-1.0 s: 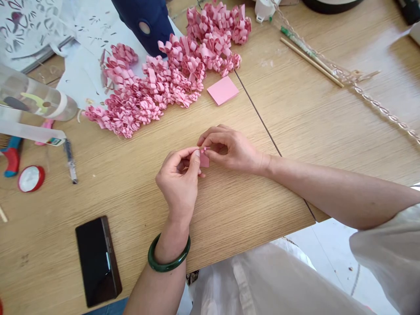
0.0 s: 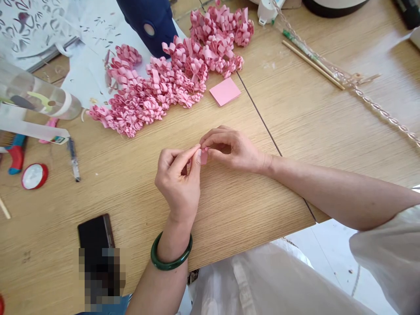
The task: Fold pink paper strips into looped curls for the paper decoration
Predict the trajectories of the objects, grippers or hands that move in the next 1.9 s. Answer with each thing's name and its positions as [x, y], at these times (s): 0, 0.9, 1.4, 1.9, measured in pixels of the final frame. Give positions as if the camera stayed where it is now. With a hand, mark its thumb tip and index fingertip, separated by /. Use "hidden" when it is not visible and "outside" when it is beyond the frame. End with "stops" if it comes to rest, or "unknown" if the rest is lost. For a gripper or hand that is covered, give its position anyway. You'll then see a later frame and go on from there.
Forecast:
left hand: [200, 150]/[202, 144] [201, 151]/[201, 148] [203, 153]/[203, 150] [206, 155]/[204, 152]

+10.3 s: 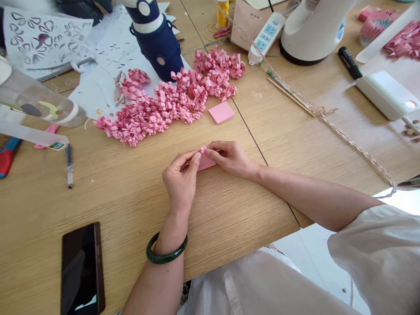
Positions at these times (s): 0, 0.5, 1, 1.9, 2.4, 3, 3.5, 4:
pink fringed paper piece: [205, 160] [208, 163] [206, 162] [203, 159] [198, 157] [195, 160] [195, 154] [200, 163]
left hand: [200, 153]/[202, 149] [202, 155]/[205, 152] [202, 153]/[202, 152] [189, 148]/[200, 151] [189, 152]/[191, 156] [198, 153]/[191, 144] [205, 153]/[203, 151] [208, 156]/[207, 152]
right hand: [202, 151]/[208, 160] [202, 148]/[213, 161] [202, 148]/[214, 161] [205, 149]/[207, 157] [206, 141]/[207, 149] [198, 159]/[204, 161] [200, 154]/[204, 158] [203, 149]/[207, 154]

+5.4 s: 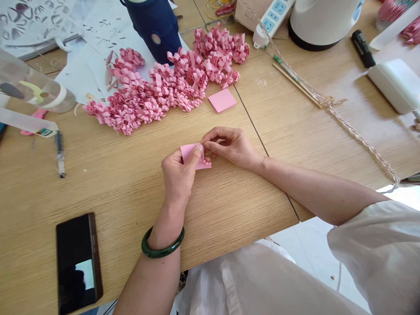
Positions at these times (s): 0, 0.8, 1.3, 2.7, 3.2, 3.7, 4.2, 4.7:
pink fringed paper piece: [196, 157] [194, 156] [195, 155] [198, 157] [195, 150] [202, 153] stops
left hand: [204, 144]/[204, 149] [202, 145]/[204, 149] [203, 145]/[205, 147] [205, 147]/[206, 150] [198, 143]/[200, 142] [199, 144]/[195, 133] [195, 142]/[206, 149] [199, 142]/[205, 148]
right hand: [201, 145]/[203, 146] [201, 147]/[205, 149] [204, 143]/[203, 145] [208, 145]/[206, 151] [200, 149]/[198, 144] [200, 145]/[201, 153] [206, 150]/[208, 158] [208, 151]/[209, 159]

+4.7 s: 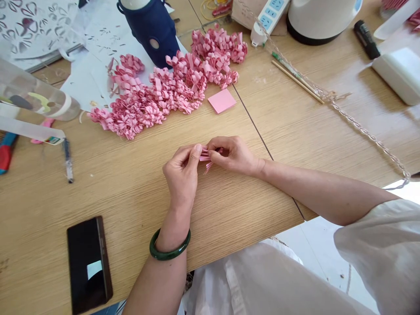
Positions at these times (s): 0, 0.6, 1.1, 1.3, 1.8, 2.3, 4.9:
pink fringed paper piece: [205, 156] [207, 156] [207, 157] [208, 157] [208, 158] [209, 160] [214, 168]
left hand: [200, 144]/[206, 150] [202, 145]/[205, 148] [197, 143]/[202, 145] [199, 144]/[203, 148] [201, 146]/[204, 148] [201, 146]/[201, 147] [265, 126]/[249, 129]
right hand: [209, 153]/[211, 160] [206, 150]/[208, 157] [202, 148]/[205, 153] stops

